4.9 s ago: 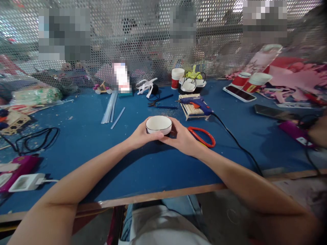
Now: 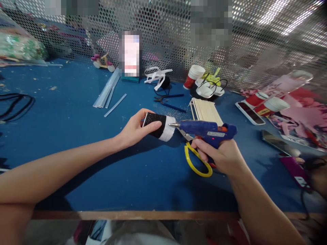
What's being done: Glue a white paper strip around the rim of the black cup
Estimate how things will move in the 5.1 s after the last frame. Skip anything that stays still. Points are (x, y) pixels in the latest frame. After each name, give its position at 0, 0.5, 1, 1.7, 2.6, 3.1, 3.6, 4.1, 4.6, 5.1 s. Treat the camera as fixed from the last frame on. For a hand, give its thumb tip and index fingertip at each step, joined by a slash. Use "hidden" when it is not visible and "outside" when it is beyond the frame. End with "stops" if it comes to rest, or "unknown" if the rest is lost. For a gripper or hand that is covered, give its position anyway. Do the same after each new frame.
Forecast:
blue hot glue gun: (207, 131) (208, 130) (205, 131) (206, 131) (206, 137) (209, 135) (217, 126) (219, 124) (205, 134) (213, 126)
left hand: (161, 123)/(156, 118) (157, 118)/(153, 118) (157, 120)/(155, 118) (161, 124)/(157, 120) (159, 122)/(157, 122) (161, 126)/(158, 122) (157, 119)/(159, 123) (152, 113)/(161, 122) (160, 141)/(163, 120) (160, 147)/(164, 124)
right hand: (194, 140)/(194, 143) (196, 139)/(195, 145) (193, 141)/(194, 149) (194, 140)/(193, 148) (194, 145)/(195, 151) (194, 143)/(195, 149) (203, 134)/(198, 141) (204, 134)/(197, 134) (194, 144)/(191, 146) (200, 137)/(201, 147)

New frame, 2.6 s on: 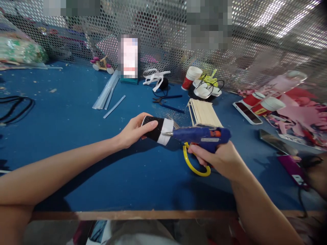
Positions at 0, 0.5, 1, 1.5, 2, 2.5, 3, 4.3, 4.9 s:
black paper cup with white band: (158, 129) (159, 131) (157, 130) (156, 131) (158, 125) (160, 131) (164, 135) (154, 120) (154, 118)
blue hot glue gun: (203, 136) (205, 134) (213, 125) (214, 123) (202, 133) (208, 126) (208, 126) (211, 106) (220, 115)
left hand: (157, 122)/(155, 122) (159, 126)/(156, 123) (155, 119)/(157, 123) (150, 114)/(159, 122) (158, 140)/(161, 121) (158, 147)/(162, 124) (159, 153)/(166, 128) (159, 135)/(155, 113) (159, 133)/(155, 112)
right hand: (191, 144)/(192, 150) (191, 143)/(193, 148) (199, 134)/(195, 140) (200, 133)/(194, 134) (191, 143)/(188, 145) (196, 136)/(198, 146) (199, 134)/(192, 140) (207, 106)/(214, 118) (163, 126)/(162, 115)

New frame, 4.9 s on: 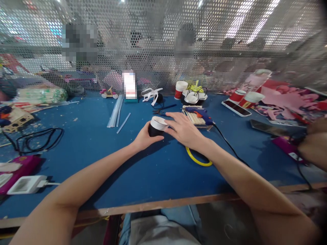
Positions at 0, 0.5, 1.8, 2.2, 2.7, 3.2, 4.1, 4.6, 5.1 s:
black paper cup with white band: (157, 127) (159, 128) (156, 125) (160, 127) (156, 123) (159, 120) stops
blue hot glue gun: (202, 114) (199, 112) (182, 121) (185, 111) (198, 103) (195, 111) (197, 105) stops
bunch of white paper strips: (152, 95) (152, 95) (152, 95) (152, 95) (152, 95) (152, 95) (157, 99) (161, 97) (162, 103)
left hand: (164, 137)/(157, 121) (160, 137)/(156, 119) (162, 135)/(154, 116) (162, 138)/(157, 119) (160, 132)/(154, 113) (148, 123)/(150, 110) (155, 87)/(155, 85) (157, 88)/(157, 88) (150, 96)/(149, 93)
right hand: (165, 129)/(163, 122) (203, 118)/(207, 118) (186, 130)/(186, 128) (186, 122)/(189, 122) (200, 113)/(202, 114) (200, 115)/(202, 112) (200, 112)/(201, 109) (199, 113)/(199, 110) (197, 114)/(196, 112)

